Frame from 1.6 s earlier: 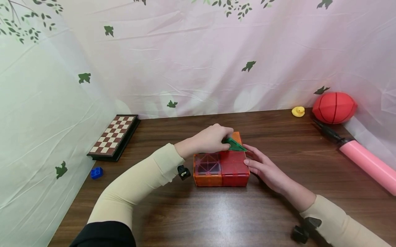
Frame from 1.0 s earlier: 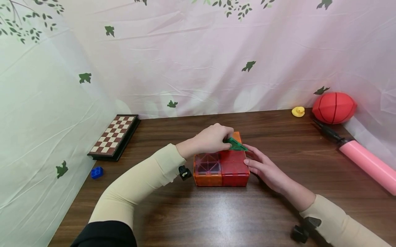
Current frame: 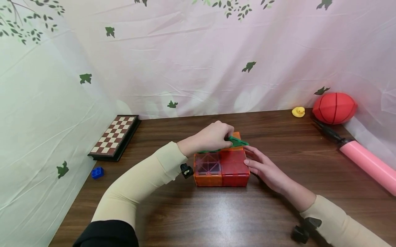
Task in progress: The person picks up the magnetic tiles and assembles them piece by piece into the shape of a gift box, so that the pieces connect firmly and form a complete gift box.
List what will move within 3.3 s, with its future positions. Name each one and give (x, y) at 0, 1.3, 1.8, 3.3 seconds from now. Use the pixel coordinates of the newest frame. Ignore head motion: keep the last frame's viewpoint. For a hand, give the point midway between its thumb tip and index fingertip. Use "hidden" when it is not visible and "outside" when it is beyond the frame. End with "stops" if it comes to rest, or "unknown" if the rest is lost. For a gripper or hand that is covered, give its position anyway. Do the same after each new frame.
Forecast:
green triangular magnetic tile: (236, 142) (230, 143) (229, 144) (224, 144)

